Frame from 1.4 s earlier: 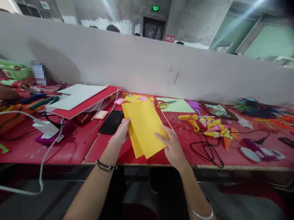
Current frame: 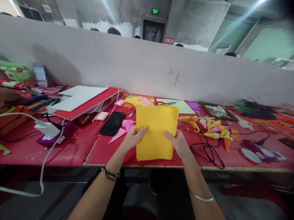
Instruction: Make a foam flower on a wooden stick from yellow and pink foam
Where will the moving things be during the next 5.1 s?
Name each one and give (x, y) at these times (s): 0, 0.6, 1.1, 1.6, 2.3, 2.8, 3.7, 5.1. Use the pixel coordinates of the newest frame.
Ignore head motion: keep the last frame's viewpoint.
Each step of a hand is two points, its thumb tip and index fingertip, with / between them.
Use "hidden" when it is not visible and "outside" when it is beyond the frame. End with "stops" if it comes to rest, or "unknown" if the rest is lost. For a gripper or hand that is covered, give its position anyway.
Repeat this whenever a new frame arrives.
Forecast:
yellow foam sheet: (156, 132) (157, 133) (158, 133) (159, 134) (161, 128) (151, 146) (145, 150) (146, 150)
left hand: (148, 128)/(149, 131) (150, 128)/(151, 131) (151, 129)/(152, 132) (151, 130)/(152, 132) (154, 132)/(154, 135) (145, 139)/(137, 143) (147, 134)/(134, 139) (144, 131)/(135, 138)
right hand: (165, 132)/(163, 129) (167, 132)/(165, 129) (167, 133)/(166, 129) (167, 133)/(166, 129) (170, 130)/(170, 127) (180, 130)/(181, 119) (173, 131)/(169, 129) (177, 133)/(179, 139)

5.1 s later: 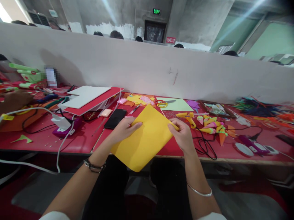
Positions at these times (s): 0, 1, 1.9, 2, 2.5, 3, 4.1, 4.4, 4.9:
yellow foam sheet: (143, 138) (145, 139) (149, 139) (147, 138) (151, 139) (154, 142) (152, 129) (152, 131) (149, 132)
left hand: (142, 123)/(134, 129) (143, 121)/(135, 128) (147, 126)/(143, 127) (145, 123)/(143, 122) (145, 124)/(143, 124) (150, 129)/(149, 130) (156, 140)/(160, 133) (143, 157)/(151, 145) (134, 161)/(142, 148)
right hand: (170, 125)/(171, 130) (171, 124)/(171, 125) (165, 121)/(166, 128) (167, 121)/(167, 128) (174, 121)/(175, 129) (171, 131)/(169, 127) (159, 155)/(157, 141) (158, 155)/(158, 141) (152, 156)/(149, 146)

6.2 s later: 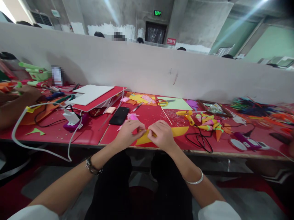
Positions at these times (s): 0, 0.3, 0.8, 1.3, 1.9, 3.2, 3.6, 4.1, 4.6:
yellow foam sheet: (154, 137) (151, 133) (150, 128) (152, 125) (161, 141) (148, 137) (153, 138) (156, 139) (157, 124)
left hand: (145, 130)/(143, 131) (141, 123)/(140, 125) (135, 114)/(133, 115) (145, 111)/(146, 111) (141, 115)/(140, 118) (139, 122)/(135, 126) (150, 123)/(149, 124) (136, 119)/(137, 121) (143, 124)/(145, 124)
right hand: (151, 129)/(149, 132) (161, 124)/(159, 126) (182, 120)/(180, 122) (159, 115)/(157, 116) (162, 120)/(162, 125) (178, 122)/(175, 121) (160, 126)/(159, 129) (165, 126)/(164, 131) (174, 118)/(170, 120)

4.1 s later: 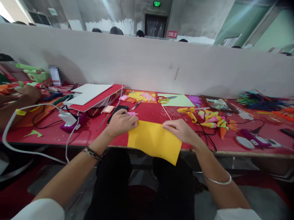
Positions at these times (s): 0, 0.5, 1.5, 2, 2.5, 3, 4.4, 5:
yellow foam sheet: (154, 140) (156, 123) (152, 121) (150, 114) (148, 114) (148, 114) (152, 118) (155, 123)
left hand: (133, 119)/(134, 121) (140, 124)/(144, 124) (154, 116)/(153, 116) (133, 108)/(135, 108) (142, 89)/(143, 91) (143, 91)/(135, 99) (129, 96)/(127, 99) (125, 127)/(118, 123)
right hand: (164, 126)/(163, 131) (174, 117)/(170, 119) (150, 123)/(150, 116) (168, 110)/(166, 114) (168, 112)/(162, 110) (174, 106)/(170, 110) (178, 109)/(175, 113) (172, 119)/(169, 119)

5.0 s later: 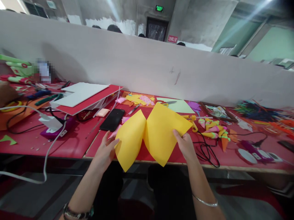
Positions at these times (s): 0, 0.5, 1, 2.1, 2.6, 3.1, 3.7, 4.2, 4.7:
yellow foam sheet: (154, 133) (155, 133) (157, 139) (170, 140) (168, 143) (160, 121) (143, 126) (151, 135) (152, 135)
yellow foam half sheet: hidden hidden hidden (116, 100) (119, 113) stops
left hand: (119, 136)/(111, 130) (116, 131)/(119, 124) (111, 131)/(116, 126) (102, 106)/(97, 98) (115, 119)/(113, 117) (142, 120)/(145, 120) (141, 123)/(143, 122) (149, 131)/(152, 130) (150, 130)/(153, 130)
right hand: (173, 130)/(170, 129) (174, 133)/(169, 137) (180, 134)/(177, 141) (184, 142)/(181, 147) (182, 140)/(178, 143) (176, 125)/(170, 123) (149, 149)/(143, 137) (158, 132)/(155, 128) (157, 133)/(155, 130)

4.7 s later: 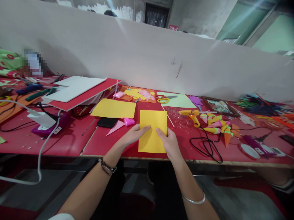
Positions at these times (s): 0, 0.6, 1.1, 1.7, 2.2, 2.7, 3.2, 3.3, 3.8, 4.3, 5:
yellow foam sheet: (153, 131) (155, 129) (156, 128) (156, 128) (153, 131) (152, 133) (152, 130) (152, 133) (152, 154) (152, 158) (157, 154)
left hand: (151, 126)/(154, 126) (153, 133)/(156, 134) (154, 139)/(157, 141) (156, 139)/(153, 148) (153, 137)/(156, 137) (151, 131)/(155, 131) (148, 129)/(151, 130) (145, 126)/(145, 121) (150, 138)/(148, 140) (128, 137)/(125, 139) (146, 142)/(139, 146)
right hand: (158, 129)/(156, 126) (159, 130)/(158, 125) (160, 129)/(159, 125) (160, 128)/(159, 125) (157, 130)/(156, 127) (158, 130)/(155, 129) (163, 127)/(163, 132) (162, 127)/(161, 132) (152, 139)/(152, 143) (154, 146)/(156, 151) (153, 141)/(151, 144)

